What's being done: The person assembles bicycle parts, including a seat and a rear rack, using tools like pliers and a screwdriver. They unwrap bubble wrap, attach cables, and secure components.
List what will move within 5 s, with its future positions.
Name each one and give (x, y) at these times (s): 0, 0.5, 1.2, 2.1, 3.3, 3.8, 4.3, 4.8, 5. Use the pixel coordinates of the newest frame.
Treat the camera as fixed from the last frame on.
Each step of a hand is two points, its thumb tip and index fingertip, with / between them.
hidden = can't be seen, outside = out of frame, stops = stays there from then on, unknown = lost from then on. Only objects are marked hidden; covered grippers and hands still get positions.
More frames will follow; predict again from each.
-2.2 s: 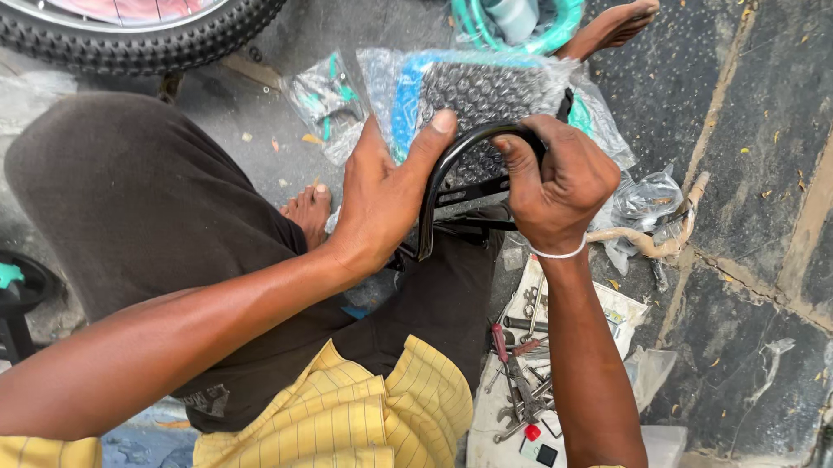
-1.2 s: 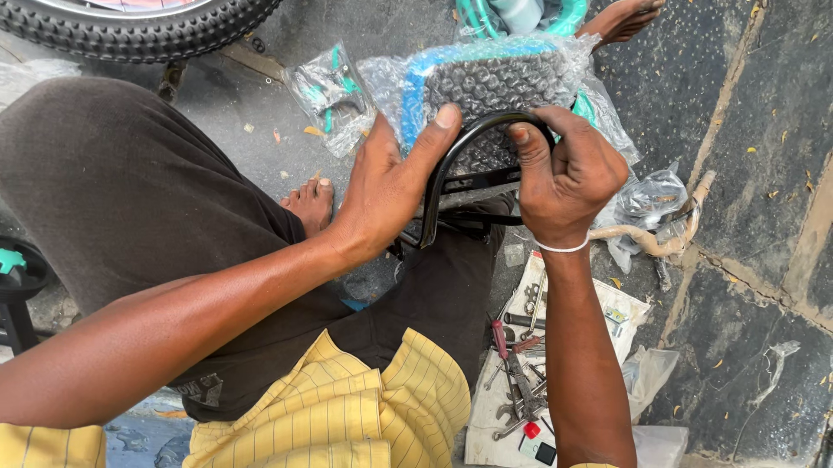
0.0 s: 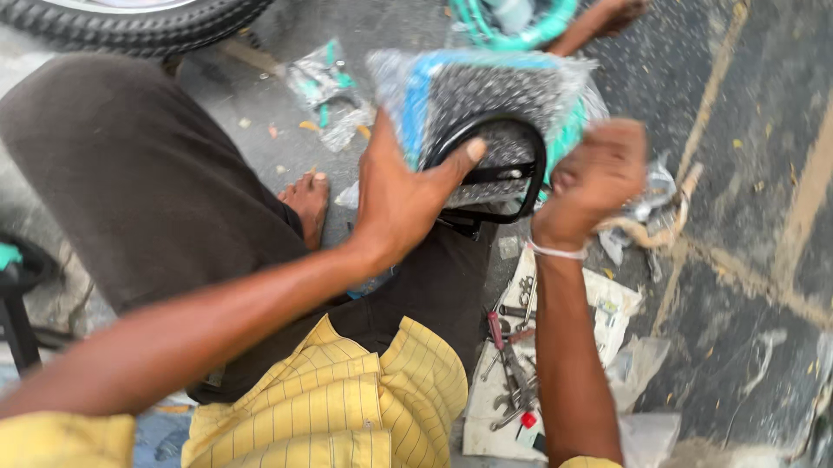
bubble-wrapped blue and teal seat with backrest: (484, 110) (532, 218) (538, 221) (533, 233) (525, 238) (528, 237) (527, 243) stops
black metal rear rack: (492, 173) (556, 267) (557, 278) (554, 288) (546, 293) stops
left hand: (479, 152)/(428, 100) (562, 277)/(514, 208) (548, 324)/(505, 225) (545, 329)/(509, 235) (545, 334)/(511, 246) (546, 338)/(513, 246) stops
right hand: (613, 142)/(593, 152) (583, 313)/(570, 300) (577, 303)/(572, 291) (557, 301)/(572, 296) (559, 321)/(556, 305) (568, 301)/(558, 300) (562, 304)/(561, 300) (562, 301)/(567, 299) (561, 296)/(558, 302)

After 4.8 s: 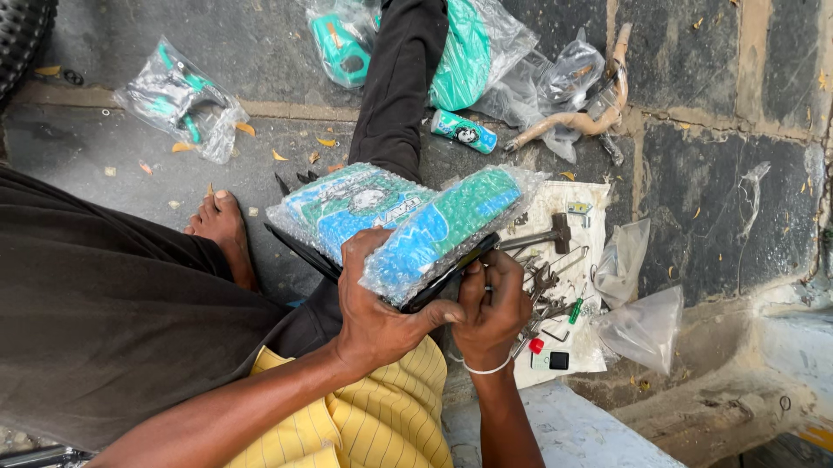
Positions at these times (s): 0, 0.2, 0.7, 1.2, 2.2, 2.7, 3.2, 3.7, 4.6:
bubble-wrapped blue and teal seat with backrest: (406, 226) (404, 223) (406, 224) (408, 226) (412, 234) (424, 211) (424, 190) (428, 190) (434, 198)
black metal rear rack: (448, 274) (448, 273) (448, 276) (451, 283) (456, 299) (458, 258) (453, 240) (453, 238) (462, 244)
small silver bolt: hidden hidden hidden hidden hidden (459, 340) (469, 296) (439, 274) hidden
left hand: (461, 318)/(394, 233) (461, 318)/(393, 231) (463, 322)/(399, 235) (471, 328)/(406, 239) (472, 338)/(415, 243) (448, 308)/(398, 227) (425, 298)/(360, 214) (427, 298)/(377, 227) (439, 301)/(389, 229)
right hand: (477, 262)/(486, 255) (480, 254)/(483, 258) (485, 258)/(484, 260) (478, 271)/(490, 258) (488, 274)/(482, 292) (462, 308)/(442, 303) (478, 299)/(457, 284) (451, 283)/(448, 266) (475, 295)/(464, 283)

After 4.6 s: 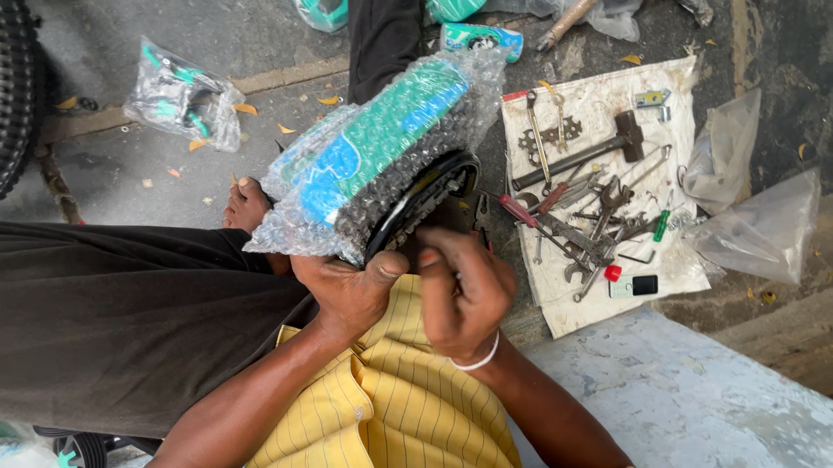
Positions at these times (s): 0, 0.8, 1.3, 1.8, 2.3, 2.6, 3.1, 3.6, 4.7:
bubble-wrapped blue and teal seat with backrest: (377, 156) (387, 167) (306, 101) (242, 43) (339, 74) (342, 73) (335, 71) (348, 75) (330, 64)
black metal rear rack: (422, 202) (432, 214) (388, 179) (309, 172) (354, 107) (356, 104) (357, 98) (368, 99) (349, 108)
left hand: (391, 271)/(347, 199) (404, 280)/(348, 197) (309, 196)/(292, 183) outside (301, 132)/(313, 113) (314, 161)/(300, 102) (338, 167)/(291, 100) (344, 160)/(303, 106) (342, 140)/(322, 92)
right hand: (434, 258)/(424, 246) (424, 272)/(432, 268) (455, 223)/(456, 223) (366, 185)/(412, 189) (393, 103)/(423, 136) (399, 87)/(427, 124) (403, 88)/(427, 126) (406, 85)/(425, 110) (358, 96)/(351, 102)

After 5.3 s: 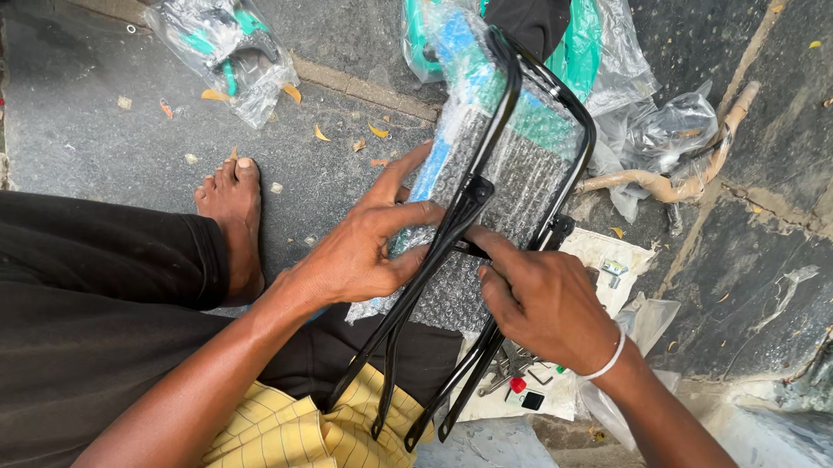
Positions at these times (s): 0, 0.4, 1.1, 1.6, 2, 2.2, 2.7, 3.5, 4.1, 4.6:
bubble-wrapped blue and teal seat with backrest: (484, 175) (492, 179) (479, 183) (486, 180) (477, 179) (480, 179) (490, 200) (498, 192) (512, 179) (513, 179)
black metal rear rack: (479, 244) (475, 242) (479, 238) (488, 228) (476, 227) (478, 226) (502, 242) (498, 235) (511, 240) (513, 240)
left hand: (422, 256)/(451, 219) (421, 244)/(435, 217) (430, 244)/(422, 202) (409, 268)/(423, 154) (398, 277)/(420, 158) (395, 269)/(416, 157) (465, 242)/(445, 173) (467, 247)/(442, 174) (495, 234)/(424, 157) (493, 234)/(438, 171)
right hand: (486, 272)/(473, 233) (476, 262)/(466, 230) (542, 246)/(553, 246) (540, 230)/(569, 208) (525, 230)/(560, 203) (525, 230)/(559, 201) (593, 220)/(568, 229) (544, 228)/(539, 209) (546, 247)/(544, 243) (525, 249)/(524, 237)

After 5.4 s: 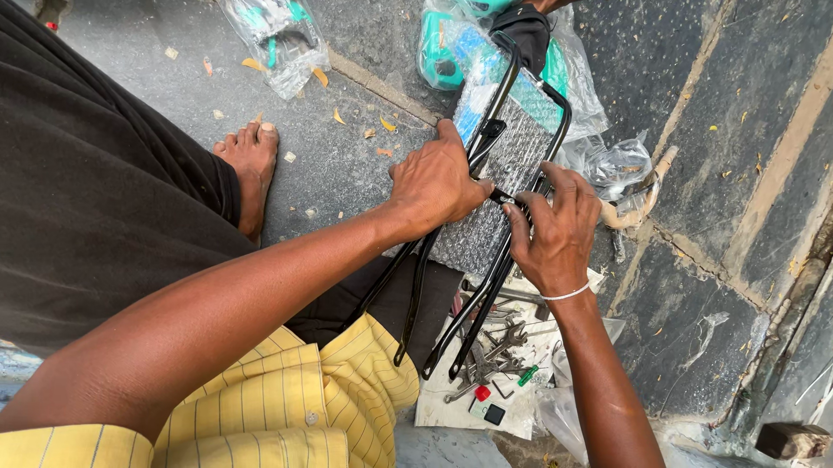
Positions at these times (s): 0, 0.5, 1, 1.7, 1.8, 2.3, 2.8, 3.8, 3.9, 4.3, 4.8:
bubble-wrapped blue and teal seat with backrest: (508, 149) (506, 152) (504, 154) (503, 150) (506, 149) (498, 143) (500, 147) (501, 146) (499, 143) (474, 143) (483, 140)
black metal rear rack: (501, 196) (498, 198) (497, 196) (498, 195) (499, 195) (487, 182) (487, 184) (485, 185) (483, 179) (471, 179) (474, 185)
small silver bolt: hidden hidden hidden hidden hidden (473, 177) (468, 178) (472, 182) (469, 176) (449, 177) (457, 189)
left hand: (490, 192)/(444, 139) (489, 190)/(441, 136) (488, 191)/(442, 140) (488, 187)/(431, 123) (483, 195)/(435, 128) (459, 221)/(437, 123) (458, 224)/(439, 127) (463, 228)/(434, 131) (461, 242)/(425, 149) (447, 264)/(411, 181) (439, 242)/(429, 187)
right hand: (510, 208)/(521, 201) (515, 210)/(513, 197) (506, 205)/(516, 203) (522, 193)/(524, 176) (513, 177)/(511, 161) (484, 185)/(484, 175) (473, 187)/(478, 173) (480, 188)/(484, 167) (475, 182)/(480, 173) (464, 182)/(457, 164) (453, 183)/(461, 171)

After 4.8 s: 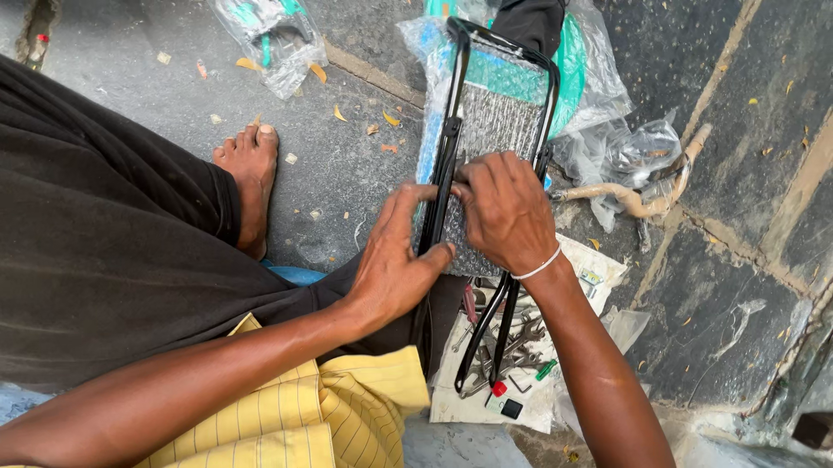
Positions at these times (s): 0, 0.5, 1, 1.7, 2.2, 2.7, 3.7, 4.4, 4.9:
bubble-wrapped blue and teal seat with backrest: (488, 140) (487, 188) (463, 136) outside outside outside outside outside outside
black metal rear rack: (479, 189) (489, 209) (467, 157) (278, 59) outside (476, 73) (367, 49) (381, 55) (391, 76)
pink-handled pliers: hidden hidden hidden (607, 266) (467, 361) (436, 317) (513, 327) (435, 352) (478, 278)
small silver bolt: hidden hidden (500, 153) (399, 86) hidden hidden hidden hidden hidden
small silver bolt: (463, 193) (471, 203) (436, 158) (199, 66) hidden hidden hidden hidden hidden
left hand: (444, 249)/(433, 192) (467, 233)/(443, 179) (446, 210)/(449, 181) (257, 155)/(215, 13) (317, 174)/(187, 29) (341, 210)/(243, 72) (348, 141)/(223, 64) (337, 135)/(216, 50) (335, 139)/(233, 61)
right hand: (458, 186)/(466, 174) (547, 212)/(560, 200) (435, 302)/(438, 293) (546, 305)/(564, 272) (429, 438)/(430, 351) (399, 386)/(438, 321) (447, 437)/(445, 341) (412, 464)/(365, 380) (495, 335)/(504, 279)

